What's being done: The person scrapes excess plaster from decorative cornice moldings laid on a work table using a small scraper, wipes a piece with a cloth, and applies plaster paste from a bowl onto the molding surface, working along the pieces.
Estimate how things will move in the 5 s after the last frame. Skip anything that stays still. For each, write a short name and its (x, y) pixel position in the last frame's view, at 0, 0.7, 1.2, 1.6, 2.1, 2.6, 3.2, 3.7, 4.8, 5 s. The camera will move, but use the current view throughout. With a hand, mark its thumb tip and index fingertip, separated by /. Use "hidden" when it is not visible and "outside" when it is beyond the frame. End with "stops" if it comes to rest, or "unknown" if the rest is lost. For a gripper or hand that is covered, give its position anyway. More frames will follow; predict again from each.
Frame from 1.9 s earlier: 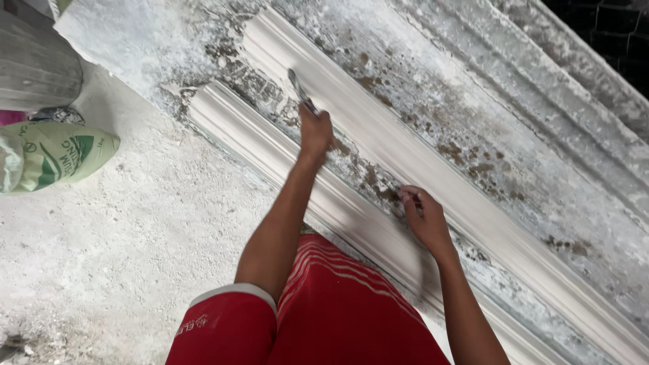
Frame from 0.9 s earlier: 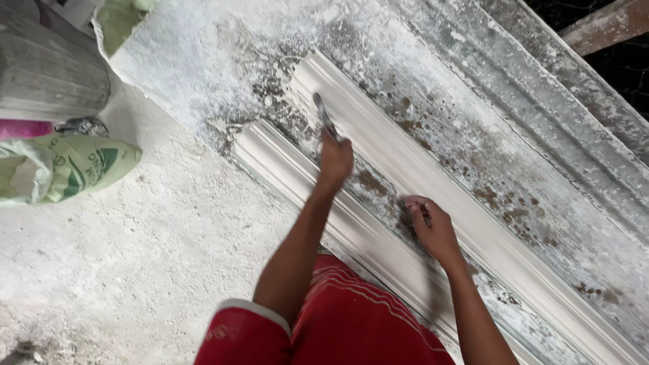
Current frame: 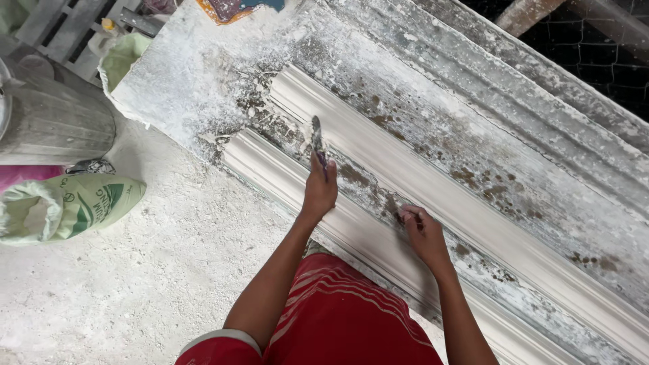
metal scraper with purple handle: (318, 145) (264, 116) (166, 68) (220, 94) (321, 164) (394, 198) (389, 198) (521, 299) (625, 360) outside
left hand: (332, 161)/(310, 147) (275, 139)/(254, 124) (168, 70)/(173, 66) (222, 107)/(228, 101) (304, 168)/(319, 161) (380, 204)/(386, 202) (373, 210)/(388, 203) (500, 301)/(508, 296) (607, 363)/(613, 356) outside
right hand: (406, 215)/(401, 208) (362, 201)/(359, 195) (290, 168)/(289, 163) (304, 172)/(305, 166) (341, 235)/(346, 228) (379, 262)/(382, 254) (448, 341)/(456, 336) (471, 364)/(483, 360) outside outside

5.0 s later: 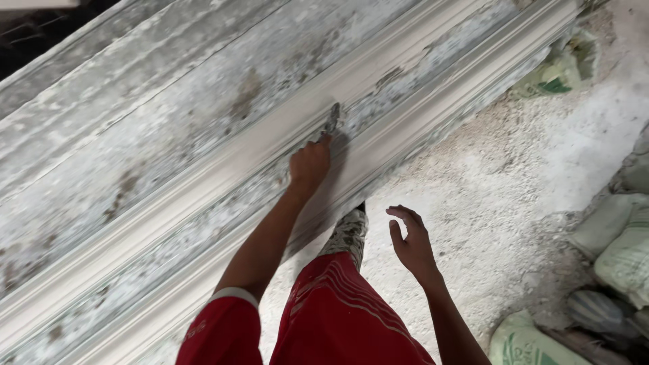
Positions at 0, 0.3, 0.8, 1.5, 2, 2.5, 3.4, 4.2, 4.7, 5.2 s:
metal scraper with purple handle: (329, 126) (366, 102) (377, 93) (385, 90) (451, 41) (496, 16) outside (390, 9) (391, 148) (321, 292)
left hand: (323, 147)/(326, 138) (360, 127)/(362, 119) (367, 115)/(370, 106) (389, 106)/(386, 99) (451, 61)/(451, 52) (501, 33)/(498, 31) (386, 0)/outside (390, 21)/(379, 38) (411, 157)/(386, 155) (342, 294)/(325, 296)
right hand: (392, 223)/(390, 211) (467, 182)/(464, 172) (485, 97)/(479, 91) (523, 36)/(513, 33) (540, 28)/(532, 25) (543, 24)/(533, 21) (528, 20)/(518, 19) (520, 23)/(510, 21) (435, 75)/(424, 74) (326, 234)/(316, 232)

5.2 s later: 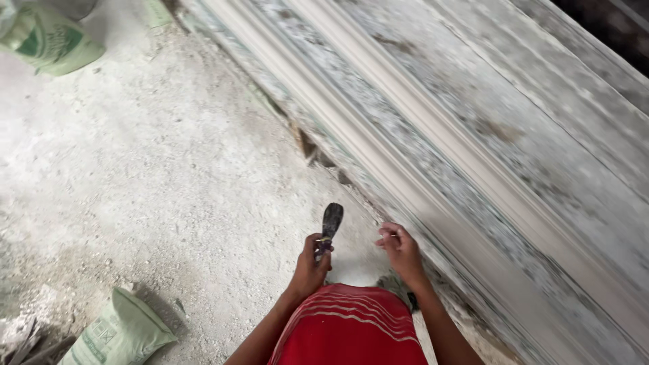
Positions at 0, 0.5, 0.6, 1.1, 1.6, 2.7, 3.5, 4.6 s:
metal scraper with purple handle: (328, 232) (251, 160) (237, 136) (157, 22) outside outside outside outside
left hand: (329, 252)/(324, 237) (250, 174)/(248, 167) (236, 148)/(234, 143) (156, 26)/(156, 29) outside outside outside outside
right hand: (385, 232)/(382, 222) (282, 169)/(283, 168) (265, 148)/(271, 155) (216, 17)/(215, 11) outside outside outside outside

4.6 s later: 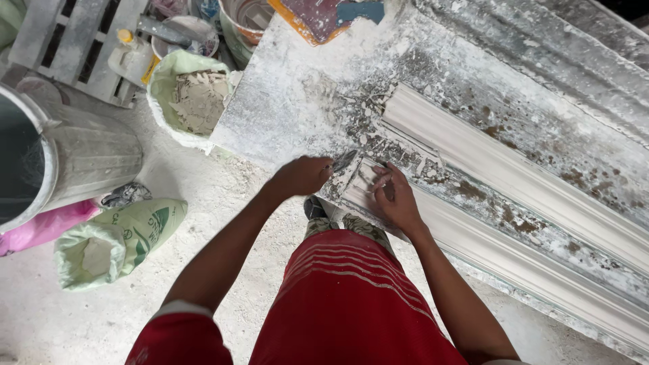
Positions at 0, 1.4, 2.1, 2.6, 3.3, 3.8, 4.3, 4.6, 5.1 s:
metal scraper with purple handle: (337, 165) (282, 130) (278, 113) (308, 91) (337, 115) (362, 133) (364, 135) (364, 138) (368, 138)
left hand: (328, 170)/(329, 167) (282, 140)/(274, 128) (280, 112)/(274, 95) (315, 117)/(306, 96) (331, 136)/(324, 126) (354, 155)/(352, 139) (354, 150)/(353, 140) (351, 163)/(351, 146) (355, 162)/(354, 145)
right hand: (376, 187)/(376, 185) (368, 177)/(371, 172) (339, 173)/(337, 166) (382, 184)/(378, 175) (402, 176)/(403, 166) (408, 137)/(410, 120) (384, 119)/(374, 106) (380, 120)/(374, 113) (390, 109)/(394, 115)

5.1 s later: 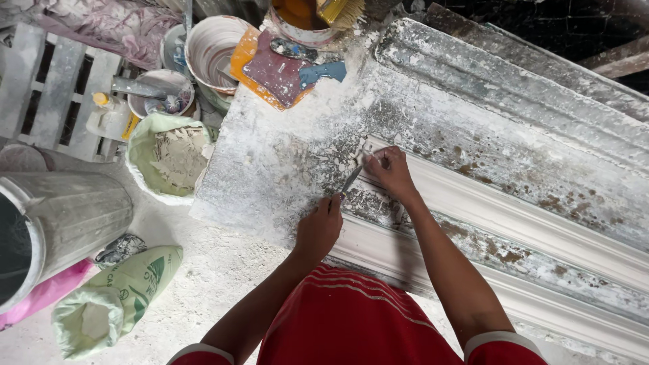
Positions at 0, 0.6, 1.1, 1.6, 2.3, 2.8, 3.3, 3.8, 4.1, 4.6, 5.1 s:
metal scraper with purple handle: (347, 186) (348, 180) (350, 170) (345, 171) (355, 159) (332, 172) (311, 185) (331, 164) (327, 155) (206, 131) (229, 146)
left hand: (336, 210)/(334, 194) (337, 208)/(335, 191) (340, 191)/(340, 179) (334, 187)/(332, 177) (347, 177)/(344, 177) (351, 138)/(348, 136) (299, 199)/(304, 186) (323, 181)/(328, 170) (319, 171)/(324, 160) (217, 137)/(218, 129) (231, 152)/(223, 139)
right hand: (364, 155)/(370, 159) (369, 158)/(371, 147) (370, 153)/(371, 150) (371, 153)/(373, 151) (370, 168)/(371, 160) (368, 167)/(371, 160) (369, 168)/(372, 161) (368, 162)/(372, 150) (370, 161)/(372, 155) (336, 168)/(336, 144) (325, 179)/(319, 163)

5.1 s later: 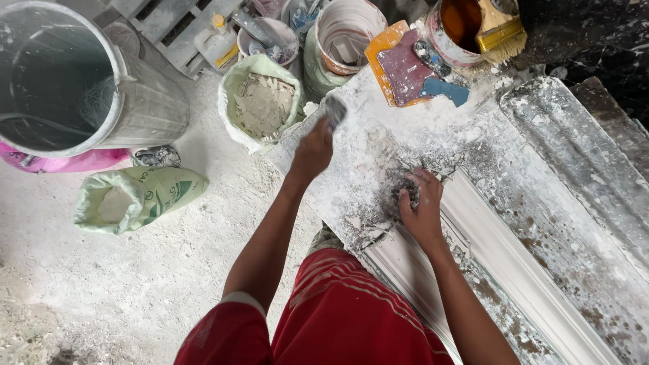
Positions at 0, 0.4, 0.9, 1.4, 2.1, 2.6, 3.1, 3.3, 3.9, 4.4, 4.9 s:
metal scraper with purple handle: (332, 119) (325, 115) (316, 111) (290, 117) (330, 152) (285, 118) (377, 190) (401, 190) (465, 244) (492, 247) (446, 188)
left hand: (331, 125)/(329, 110) (315, 103)/(314, 103) (321, 126)/(319, 113) (292, 139)/(292, 120) (321, 178)/(322, 161) (284, 138)/(278, 116) (370, 201)/(378, 197) (401, 213)/(405, 185) (443, 258)/(451, 229) (464, 241)/(472, 232) (424, 188)/(433, 173)
right hand: (402, 189)/(405, 173) (397, 194)/(398, 177) (395, 195)/(396, 181) (412, 204)/(412, 191) (418, 210)/(418, 199) (423, 212)/(422, 202) (444, 263)/(447, 258) (438, 272)/(433, 275) (460, 260)/(469, 247) (495, 265)/(495, 245) (455, 203)/(452, 184)

